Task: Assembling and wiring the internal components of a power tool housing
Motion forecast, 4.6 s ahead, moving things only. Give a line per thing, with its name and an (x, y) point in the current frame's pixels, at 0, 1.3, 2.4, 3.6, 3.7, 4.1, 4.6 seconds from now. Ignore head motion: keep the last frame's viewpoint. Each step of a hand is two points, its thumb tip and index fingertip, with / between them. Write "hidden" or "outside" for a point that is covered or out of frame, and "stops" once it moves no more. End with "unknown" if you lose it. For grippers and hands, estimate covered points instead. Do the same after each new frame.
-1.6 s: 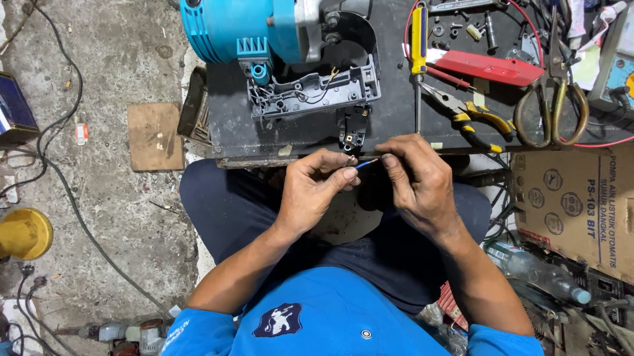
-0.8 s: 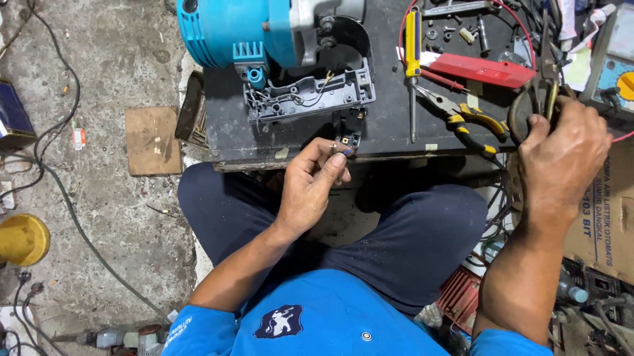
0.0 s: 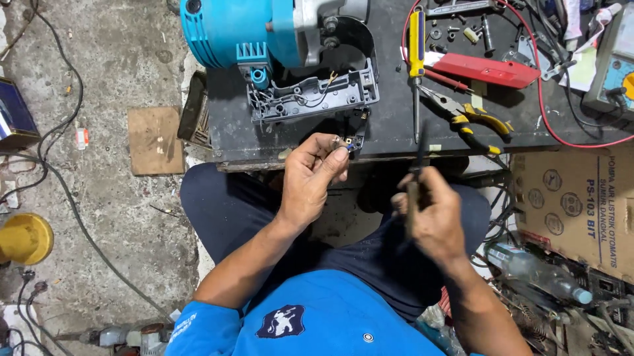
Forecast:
large metal scissors with brass handles: (415, 183) (378, 184) (381, 178) stops
power cord with blue wire end: (347, 147) (359, 153) (362, 154) (364, 155) stops
left hand: (345, 151)/(348, 148) (356, 159)/(358, 158) (359, 156)/(362, 159) (361, 155)/(365, 160) (362, 156)/(365, 159) (363, 157)/(371, 161) (368, 160)/(372, 168)
right hand: (392, 190)/(401, 185) (351, 193)/(381, 199) (363, 180)/(389, 190) (364, 173)/(390, 181) (367, 170)/(388, 180) (364, 172)/(393, 177) (363, 177)/(388, 183)

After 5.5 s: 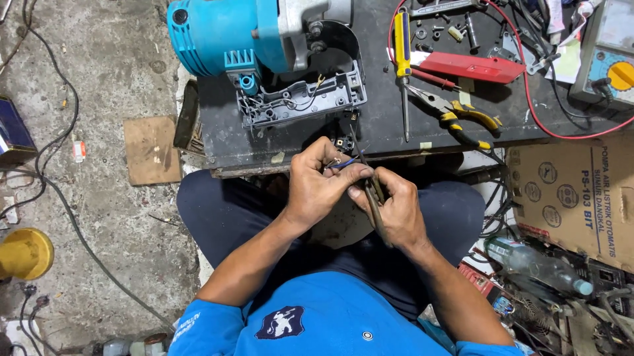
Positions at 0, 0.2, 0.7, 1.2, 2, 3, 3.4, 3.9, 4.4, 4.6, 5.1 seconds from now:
large metal scissors with brass handles: (371, 186) (371, 185) (448, 143) (549, 77) (538, 83) stops
power cord with blue wire end: (343, 164) (344, 164) (323, 156) (319, 156) (321, 160) (333, 163) (315, 166) (309, 163) (320, 163) (322, 159) (328, 152)
left hand: (370, 168)/(347, 169) (373, 168)/(351, 168) (363, 159)/(337, 153) (324, 162)/(323, 160) (324, 163)/(329, 164) (328, 163)/(326, 159) (326, 172)/(308, 173) (308, 161)/(301, 166) (314, 160)/(316, 159) (315, 157)/(321, 152) (319, 152)/(322, 146)
right hand: (350, 191)/(373, 203) (350, 190)/(372, 203) (419, 153)/(424, 165) (540, 96)/(573, 93) (353, 154)/(339, 142) (362, 140)/(349, 135) (350, 152)/(354, 126) (345, 156)/(355, 128) (349, 146)/(353, 131) stops

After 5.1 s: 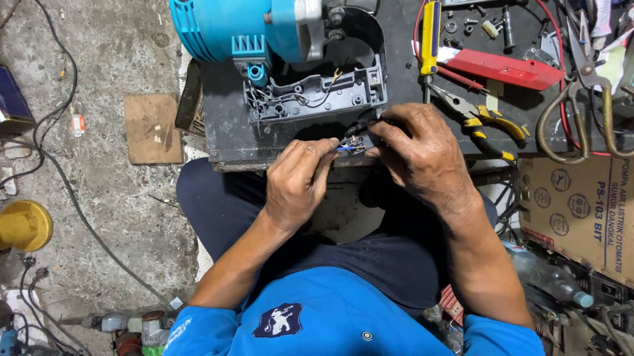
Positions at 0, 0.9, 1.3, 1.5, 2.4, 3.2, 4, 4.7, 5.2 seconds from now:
yellow-handled screwdriver: (430, 56) (430, 56) (430, 56) (430, 56) (430, 56) (430, 56) (430, 56) (476, 19) (415, 95)
right hand: (369, 142)/(373, 128) (366, 143)/(371, 124) (356, 148)/(357, 150) (339, 168)/(340, 171) (358, 165)/(353, 164) (369, 175)/(360, 161) (468, 63)/(469, 49) outside (421, 96)/(508, 36)

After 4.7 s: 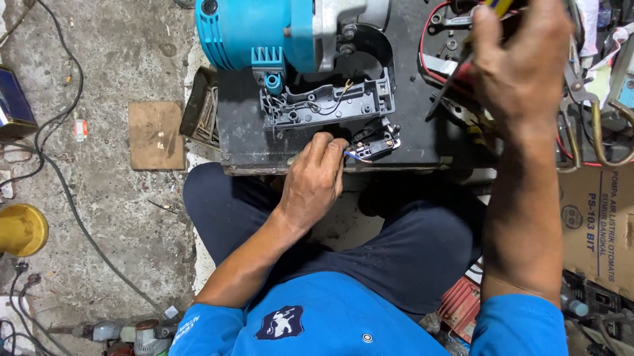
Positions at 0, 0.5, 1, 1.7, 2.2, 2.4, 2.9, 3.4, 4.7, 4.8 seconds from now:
yellow-handled screwdriver: (474, 42) (425, 102) (408, 104) (388, 117) (386, 116) (386, 111) (384, 116) (385, 121) (391, 112) (385, 116)
left hand: (337, 153)/(344, 141) (340, 152)/(345, 140) (342, 153)/(347, 141) (340, 153)/(345, 141) (342, 152)/(346, 141) (342, 152)/(346, 141) (342, 153)/(346, 144) (343, 154)/(348, 142) (355, 161)/(351, 147) (357, 161)/(352, 147)
right hand: (488, 10)/outside (427, 106)/(505, 53) (402, 112)/(457, 62) (373, 128)/(416, 82) (378, 117)/(397, 81) (372, 113)/(392, 71) (384, 120)/(385, 73) (389, 118)/(389, 81) (363, 119)/(388, 67) (396, 118)/(386, 62)

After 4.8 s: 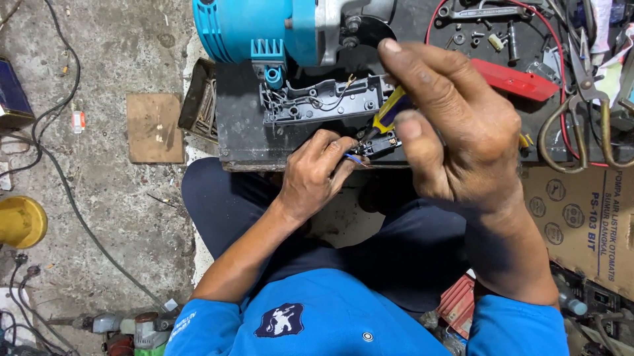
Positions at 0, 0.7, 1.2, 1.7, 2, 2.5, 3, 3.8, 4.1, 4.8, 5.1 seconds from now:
yellow-handled screwdriver: (388, 114) (399, 106) (387, 113) (381, 121) (379, 119) (384, 113) (379, 120) (388, 123) (388, 121) (376, 126) (384, 119)
right hand: (399, 114)/(391, 53) (365, 117)/(398, 57) (398, 109)/(387, 59) (369, 124)/(380, 89) (387, 122)/(376, 74) (391, 118)/(386, 61) (376, 126)/(372, 85) (350, 140)/(375, 93) (390, 120)/(384, 73) (382, 133)/(355, 98) (373, 121)/(377, 90)

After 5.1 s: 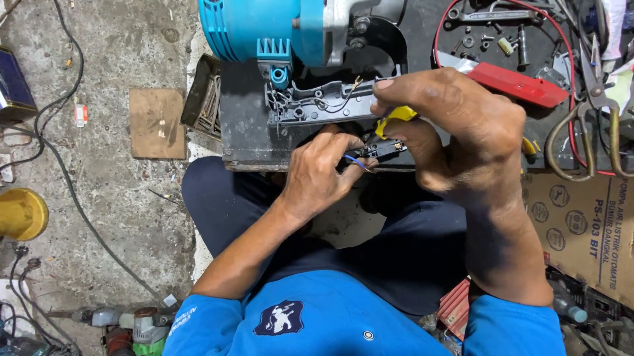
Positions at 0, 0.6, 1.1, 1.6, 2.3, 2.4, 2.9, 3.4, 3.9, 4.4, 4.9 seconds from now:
right hand: (379, 122)/(384, 91) (384, 116)/(384, 73) (382, 124)/(379, 78) (364, 117)/(378, 78) (367, 117)/(382, 80) (377, 126)/(372, 88) (368, 129)/(381, 95) (376, 123)/(378, 83) (385, 123)/(379, 73) (378, 117)/(384, 83) (378, 122)/(371, 77)

